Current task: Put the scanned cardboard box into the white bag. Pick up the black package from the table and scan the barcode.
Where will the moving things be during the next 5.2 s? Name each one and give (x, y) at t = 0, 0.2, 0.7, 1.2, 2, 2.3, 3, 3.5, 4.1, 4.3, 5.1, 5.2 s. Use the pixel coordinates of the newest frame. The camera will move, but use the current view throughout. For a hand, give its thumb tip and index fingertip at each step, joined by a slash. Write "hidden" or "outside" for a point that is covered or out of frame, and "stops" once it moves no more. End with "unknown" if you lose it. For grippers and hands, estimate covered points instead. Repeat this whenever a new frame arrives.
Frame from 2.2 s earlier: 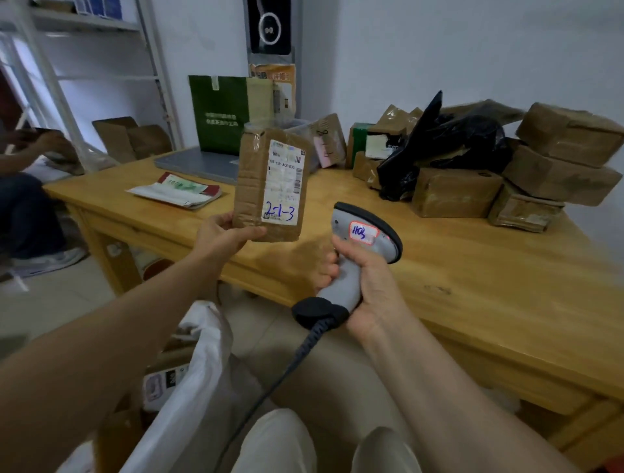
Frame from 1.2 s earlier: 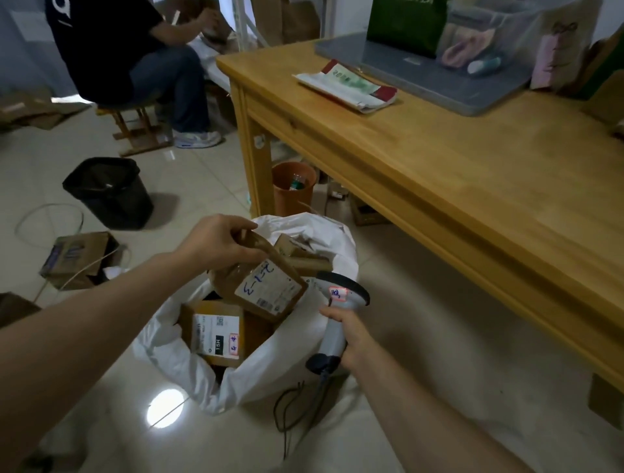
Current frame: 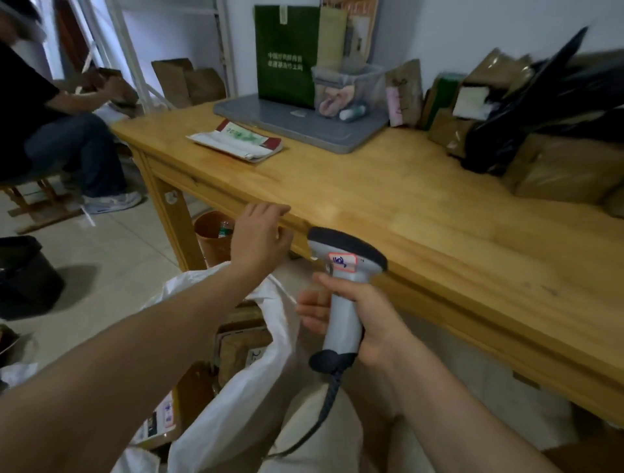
grey barcode scanner: (344, 295) (460, 232) outside (610, 195) (565, 259) (563, 239) (495, 208) (477, 186) (468, 181) (469, 182) (487, 217) (461, 221)
flat black mailer labelled 102: (527, 98) (527, 98) (552, 92) (524, 102) (432, 217) (417, 225) (394, 238) (394, 237) (394, 237) (393, 237) (388, 238) (356, 241)
left hand: (285, 227)/(286, 209) (373, 182)/(372, 160) (500, 135)/(487, 121) (459, 111)/(463, 106) (400, 209)/(393, 195) (361, 225)/(388, 210) (376, 234)/(370, 217) (379, 237)/(347, 228) (381, 234)/(348, 227) (381, 234)/(347, 226) (367, 212)/(347, 193) (330, 215)/(306, 199)
right hand: (313, 282)/(309, 289) (438, 196)/(417, 211) (611, 149)/(590, 161) (589, 165)/(558, 175) (517, 238)/(504, 249) (510, 235)/(511, 243) (448, 208)/(456, 217) (439, 201)/(449, 205) (433, 197)/(448, 202) (432, 197)/(448, 201) (444, 212)/(450, 216) (421, 215)/(425, 218)

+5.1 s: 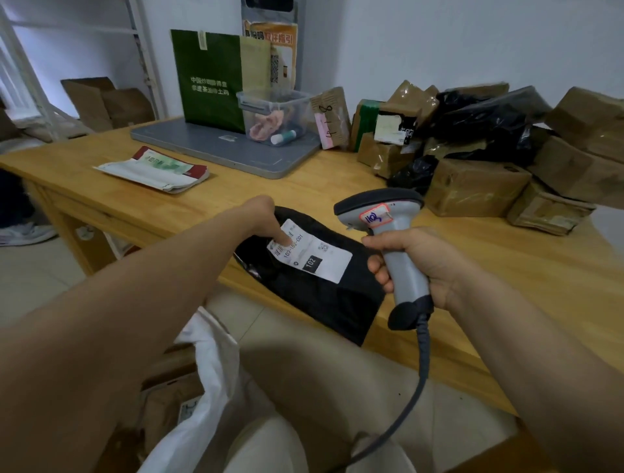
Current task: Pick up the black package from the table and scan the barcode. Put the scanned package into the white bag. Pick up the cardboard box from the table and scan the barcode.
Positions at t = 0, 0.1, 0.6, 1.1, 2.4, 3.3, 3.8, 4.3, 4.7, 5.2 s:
grey barcode scanner: (396, 249) (372, 255) (248, 320) (396, 278) (541, 286) (541, 296) (456, 295) (391, 287) (341, 281) (318, 276)
flat black mailer labelled 102: (314, 271) (282, 274) (110, 375) hidden hidden hidden hidden (75, 424) stops
cardboard box labelled 070: (476, 188) (476, 188) (476, 188) (476, 188) (438, 235) (397, 289) (362, 289) (270, 227) (232, 226) (218, 229)
left hand: (294, 243)/(272, 225) (253, 251)/(228, 234) (14, 416)/outside (272, 236)/(257, 217) (396, 273)/(412, 216) (351, 251)/(378, 221) (357, 285)/(335, 283) (271, 251)/(247, 232) (233, 248)/(210, 228) (220, 245)/(199, 225)
right hand: (357, 246)/(363, 249) (334, 251)/(340, 253) (202, 325)/(212, 334) (360, 268)/(365, 271) (504, 266)/(507, 269) (502, 277)/(504, 279) (418, 286)/(440, 284) (344, 281)/(354, 287) (295, 292)/(309, 301) (274, 293)/(287, 298)

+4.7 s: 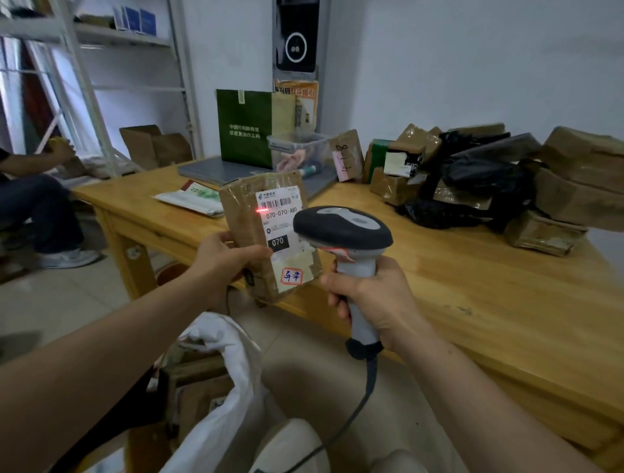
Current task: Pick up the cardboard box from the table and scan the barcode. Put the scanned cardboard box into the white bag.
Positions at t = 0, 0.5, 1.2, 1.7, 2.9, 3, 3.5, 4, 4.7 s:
grey barcode scanner: (353, 268) (336, 264) (302, 269) (211, 299) (82, 419) (89, 406) (178, 335) (399, 241) (502, 239)
cardboard box labelled 070: (271, 234) (264, 236) (231, 254) (180, 331) (90, 409) (87, 410) (79, 406) stops
white woven sack: (200, 395) (200, 395) (200, 395) (99, 451) (10, 402) (14, 399) (320, 319) stops
left hand: (270, 252)/(252, 238) (261, 250)/(244, 235) (202, 278)/(213, 280) (50, 373)/(51, 375) outside outside (132, 323)/(104, 298) (335, 243)/(322, 212) (429, 221)/(434, 200)
right hand: (319, 277)/(330, 281) (304, 277)/(314, 279) (266, 267)/(287, 264) (174, 320)/(195, 310) (93, 431)/(89, 400) (97, 425)/(101, 401) (149, 330)/(164, 346) (383, 227)/(375, 237) (480, 233)/(483, 235)

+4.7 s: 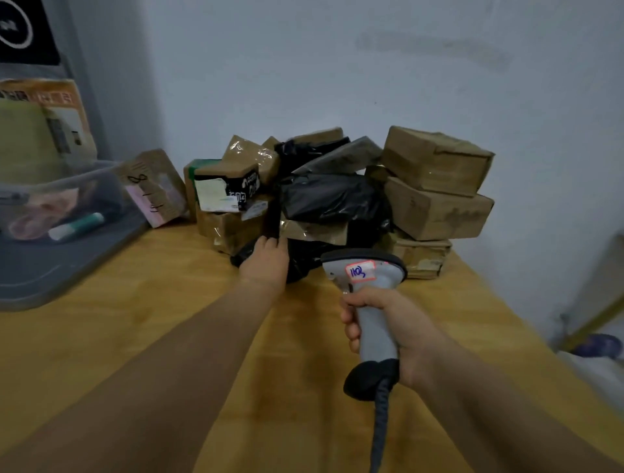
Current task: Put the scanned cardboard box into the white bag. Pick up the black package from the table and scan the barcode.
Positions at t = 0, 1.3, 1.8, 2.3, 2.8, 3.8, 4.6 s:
grey barcode scanner: (371, 312) outside outside outside outside hidden hidden
crumpled black package labelled 15H: (291, 257) outside outside outside outside hidden hidden
left hand: (278, 272)/(280, 238) outside/(36, 390) outside/(21, 443) outside outside unknown
right hand: (338, 305)/(342, 311) outside outside outside outside unknown

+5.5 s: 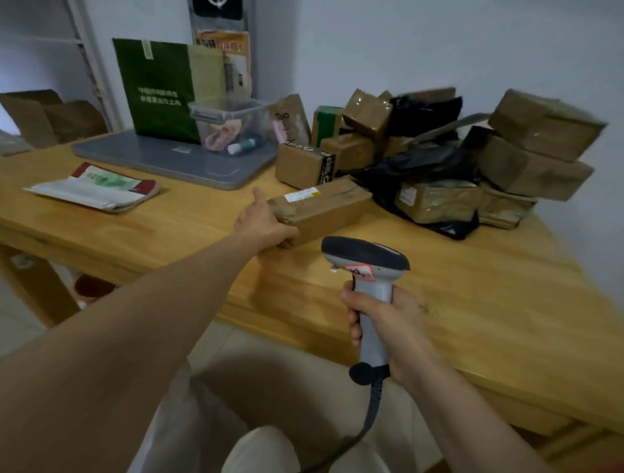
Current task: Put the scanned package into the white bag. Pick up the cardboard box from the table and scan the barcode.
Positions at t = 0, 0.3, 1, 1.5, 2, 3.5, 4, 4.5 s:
grey barcode scanner: (371, 297) (396, 301) (398, 294) (363, 244) (362, 244) (125, 359) (141, 370) (194, 355)
long cardboard box with small label: (319, 209) (342, 230) (342, 231) (300, 219) (292, 222) outside outside outside
left hand: (302, 236)/(256, 188) (293, 274)/(298, 212) (266, 224)/(280, 165) (273, 171)/(311, 123) (267, 173)/(305, 126) outside outside (85, 353)/(48, 330)
right hand: (339, 293)/(341, 294) (362, 294)/(364, 294) (368, 297)/(378, 295) (347, 278)/(367, 255) (341, 276)/(364, 260) (102, 384)/(114, 361) (111, 400)/(135, 370) (164, 366)/(179, 361)

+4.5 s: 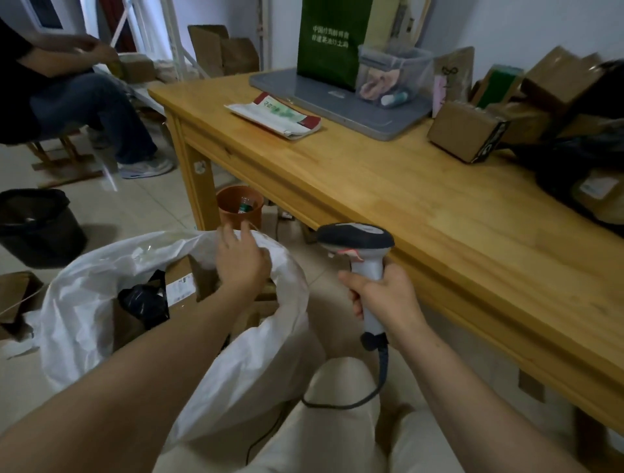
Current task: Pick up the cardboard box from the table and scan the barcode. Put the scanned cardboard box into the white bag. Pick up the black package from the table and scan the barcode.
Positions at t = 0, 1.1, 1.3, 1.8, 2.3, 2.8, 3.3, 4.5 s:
grey barcode scanner: (364, 271) outside outside outside outside outside outside (378, 245)
large black package labelled 102: (575, 161) outside outside (588, 109) (546, 145) (552, 144) (553, 143) (245, 177)
left hand: (262, 245)/(241, 220) outside outside (564, 16)/(535, 16) (539, 23)/(509, 23) (556, 16)/(529, 15) (557, 15)/(534, 12) (152, 115)/(139, 125)
right hand: (339, 272)/(350, 272) outside outside outside outside outside outside (343, 252)/(359, 260)

